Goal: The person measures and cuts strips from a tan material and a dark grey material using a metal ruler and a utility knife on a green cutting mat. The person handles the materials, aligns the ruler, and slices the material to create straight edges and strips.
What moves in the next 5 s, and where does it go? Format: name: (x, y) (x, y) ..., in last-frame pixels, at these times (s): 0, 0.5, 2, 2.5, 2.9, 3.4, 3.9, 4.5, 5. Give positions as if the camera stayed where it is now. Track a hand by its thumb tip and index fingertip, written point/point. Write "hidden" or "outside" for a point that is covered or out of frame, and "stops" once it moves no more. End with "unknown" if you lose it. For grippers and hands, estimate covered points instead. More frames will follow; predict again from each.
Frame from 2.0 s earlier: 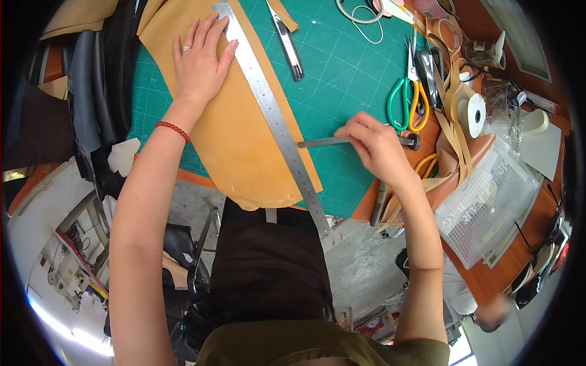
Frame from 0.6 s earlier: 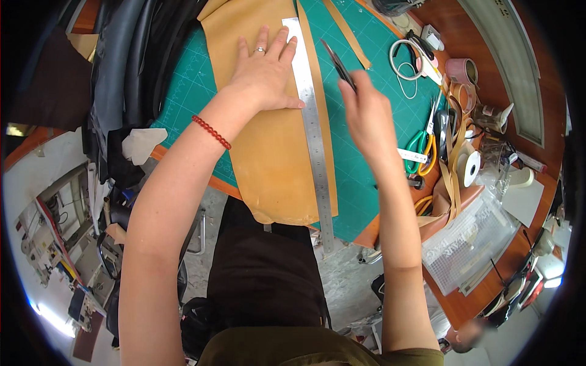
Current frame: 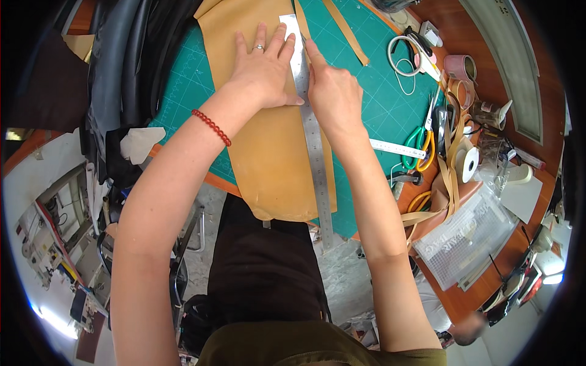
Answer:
long metal ruler: (311, 126) (310, 137) (318, 139) (319, 147) (319, 152) (322, 163) (352, 240) (352, 240) (337, 172)
utility knife: (309, 66) hidden hidden hidden hidden (341, 176) (351, 267) (373, 252) (326, 205)
tan leather sheet: (270, 121) (264, 115) (261, 107) (261, 102) (258, 101) (257, 92) (264, 99) (264, 99) (269, 100)
tan leather strip: (303, 27) (303, 27) (303, 27) (303, 27) (303, 27) (311, 75) (325, 177) (447, 167) hidden
left hand: (292, 102)/(287, 38) (294, 115)/(298, 65) (310, 188)/(321, 125) (313, 202)/(331, 168) (314, 203)/(328, 168) (303, 200)/(318, 163) (347, 111)/(353, 118) (390, 123)/(375, 73) (269, 159)/(237, 149)
right hand: (314, 68)/(311, 44) (328, 141)/(325, 106) (330, 213)/(330, 190) (328, 226)/(329, 204) (327, 240)/(329, 221) (334, 184)/(343, 182) (340, 286)/(344, 278) (368, 255)/(382, 253) (322, 216)/(337, 208)

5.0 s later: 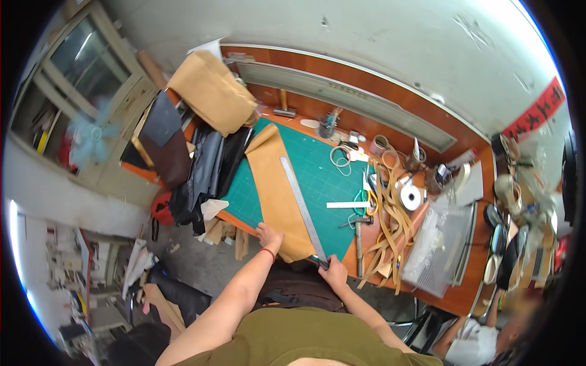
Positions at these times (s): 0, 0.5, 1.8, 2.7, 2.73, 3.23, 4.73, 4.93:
long metal ruler: (303, 209) (321, 211) (323, 200) (324, 198) (322, 196) (287, 182) stops
utility knife: (323, 263) (346, 262) (345, 265) (347, 260) (346, 258) (313, 210) (157, 111) (152, 93)
tan leather sheet: (278, 194) (271, 185) (141, 36) (197, 89) stops
long dark grey leather sheet: (170, 160) (170, 160) (170, 160) (170, 160) (170, 160) (170, 160) (159, 172) (170, 120)
short blue-grey leather piece: (162, 121) (162, 121) (162, 121) (162, 121) (162, 121) (162, 121) (139, 129) (140, 126)
gold metallic leather sheet: (142, 146) (142, 146) (142, 146) (142, 146) (142, 146) (134, 110) (146, 133) (144, 136)
left hand: (282, 232)/(264, 227) (277, 202)/(281, 200) outside (199, 135)/(202, 125) (188, 134)/(189, 122) (130, 117)/(137, 122) (144, 153)/(147, 139) (143, 154)/(146, 141)
right hand: (319, 267)/(330, 261) (337, 265)/(344, 260) (338, 273)/(349, 270) (340, 262)/(350, 262) (342, 262)/(352, 262) (309, 212)/(317, 213) (163, 103)/(152, 104) (154, 97)/(152, 93)

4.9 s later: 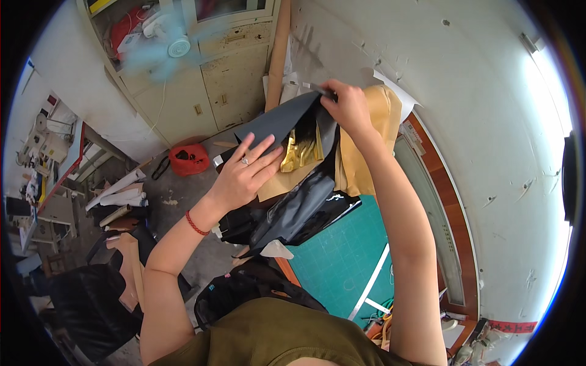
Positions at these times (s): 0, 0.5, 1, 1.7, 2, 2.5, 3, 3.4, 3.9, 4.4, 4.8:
utility knife: (323, 91) (327, 80) (388, 72) (376, 91) (379, 134) (369, 121) (374, 117) (396, 127) (427, 165) (441, 235) (416, 248)
long dark grey leather sheet: (322, 151) (325, 148) (317, 137) (332, 156) (336, 188) (337, 184) (337, 177) (349, 178) (365, 194) (357, 239) (343, 238)
short blue-grey leather piece: (279, 121) (286, 101) (323, 85) (313, 85) (327, 94) (328, 98) (331, 136) (334, 114) (299, 93) (304, 129) (293, 106)
gold metallic leather sheet: (293, 160) (281, 138) (242, 100) (261, 157) stops
left hand: (262, 169)/(279, 158) (244, 143)/(255, 131) (210, 60)/(205, 65) (298, 54)/(290, 58) (312, 56)/(306, 58) (312, 67)/(317, 40) (338, 124)/(338, 123) (322, 120)/(318, 120) (293, 84)/(289, 81) (308, 146)/(309, 145) (293, 86)/(290, 85)
right hand: (323, 99)/(322, 90) (321, 82)/(330, 86) (364, 70)/(363, 79) (347, 99)/(361, 111) (350, 148)/(363, 152) (346, 141)/(353, 138) (353, 128)/(349, 136) (377, 133)/(369, 138) (411, 168)/(408, 168) (427, 241)/(423, 242) (405, 248)/(404, 249)

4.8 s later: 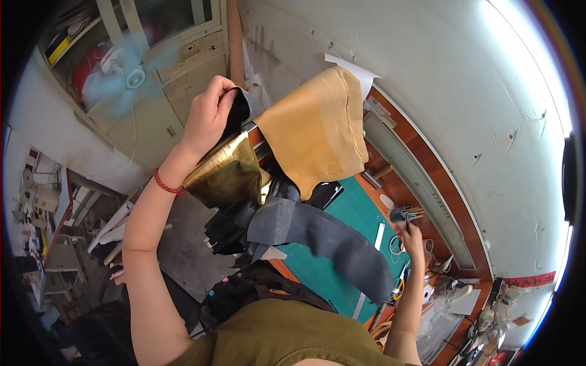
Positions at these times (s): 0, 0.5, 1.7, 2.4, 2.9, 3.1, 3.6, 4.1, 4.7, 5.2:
utility knife: (407, 222) (321, 98) (365, 72) (387, 277) (374, 277) (384, 275) (466, 311) (415, 292) (345, 328) (339, 328)
tan leather sheet: (307, 133) (306, 121) (333, 111) (329, 117) stops
long dark grey leather sheet: (325, 238) (325, 238) (325, 238) (318, 236) (314, 236) (320, 234) (441, 349) (452, 317) (351, 285) (337, 262)
short blue-grey leather piece: (235, 112) (234, 113) (161, 74) (231, 163) stops
left hand: (234, 92)/(231, 92) (226, 83)/(225, 86) outside (234, 183)/(240, 146) (271, 226)/(276, 217) (279, 246)/(281, 238) (438, 289)/(457, 281) unknown
right hand: (396, 225)/(396, 226) (302, 106)/(311, 109) (349, 74)/(356, 81) (377, 269)/(375, 281) (368, 278)/(373, 282) (372, 275)/(376, 278) (444, 299)/(458, 293) (398, 292)/(420, 272) (331, 331)/(332, 333) (335, 329)/(340, 325)

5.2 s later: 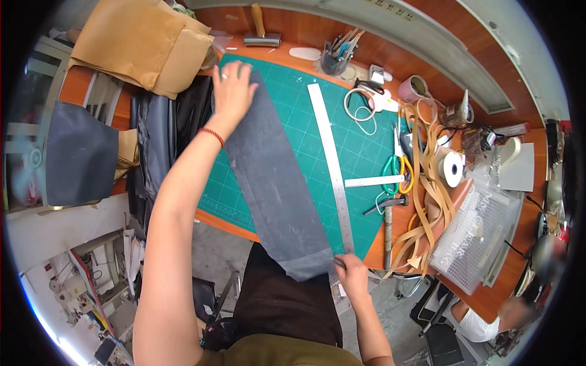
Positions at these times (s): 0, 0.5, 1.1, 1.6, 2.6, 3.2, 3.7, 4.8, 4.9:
long metal ruler: (335, 172) (335, 169) (328, 167) (283, 159) (281, 154) (279, 152) (284, 155) (270, 146) (270, 145)
short metal ruler: (375, 181) (375, 181) (375, 181) (375, 181) (375, 181) (375, 181) (372, 182) (279, 70) (279, 71)
utility knife: (340, 263) (357, 234) (355, 239) (313, 215) (317, 233) (313, 236) (391, 185) (292, 65) (291, 67)
long dark grey leather sheet: (273, 174) (271, 167) (262, 163) (257, 159) (261, 159) (261, 159) (263, 161) (253, 153) (254, 153)
left hand: (254, 88)/(249, 69) (274, 113)/(262, 89) (275, 108)/(265, 82) (255, 102)/(259, 82) (264, 101)/(261, 84) (266, 102)/(260, 82) (267, 124)/(259, 83) (260, 145)/(252, 90) (261, 146)/(254, 91)
right hand: (335, 266)/(340, 258) (346, 234)/(358, 233) (345, 234)/(349, 235) (299, 216)/(299, 215) (308, 230)/(312, 231) (309, 235)/(312, 232) (390, 191)/(391, 180) (297, 72)/(293, 63) (296, 72)/(291, 65)

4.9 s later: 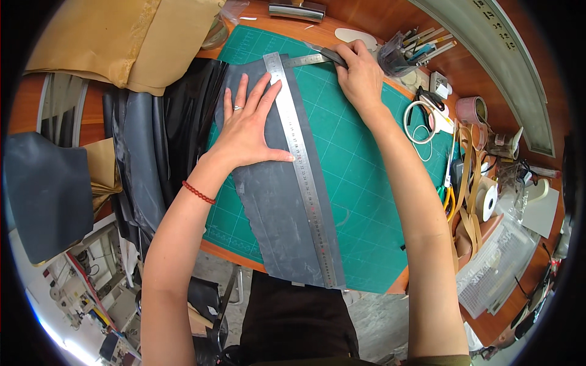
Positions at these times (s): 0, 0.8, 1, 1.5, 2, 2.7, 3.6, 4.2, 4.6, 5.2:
long metal ruler: (302, 165) (303, 164) (302, 163) (302, 164) (306, 168) (314, 170) (320, 187) (317, 185) (316, 185) (315, 166)
short metal ruler: (316, 59) (313, 57) (311, 58) (311, 56) (333, 103) (362, 206) (369, 209) (361, 209) (360, 208) (379, 173)
utility knife: (331, 55) (332, 50) (332, 51) (332, 50) (362, 102) (374, 211) (391, 210) (378, 208) (377, 207) (408, 177)
long dark grey leather sheet: (281, 178) (281, 178) (281, 178) (281, 179) (282, 179) (290, 177) (291, 197) (291, 197) (290, 198) (291, 187)
left hand: (286, 161)/(280, 84) (288, 162)/(283, 85) (288, 164)/(282, 85) (287, 160)/(282, 86) (290, 152)/(282, 80) (312, 219)/(313, 180) (334, 276)/(319, 249) (336, 276)/(336, 257) (333, 272)/(335, 257) (300, 134)/(294, 87)
right hand: (337, 63)/(333, 51) (338, 59)/(334, 47) (338, 59)/(333, 47) (343, 60)/(339, 47) (363, 106)/(358, 95) (381, 208)/(378, 199) (391, 209)/(388, 201) (382, 210)/(378, 202) (381, 209)/(378, 201) (398, 174)/(403, 170)

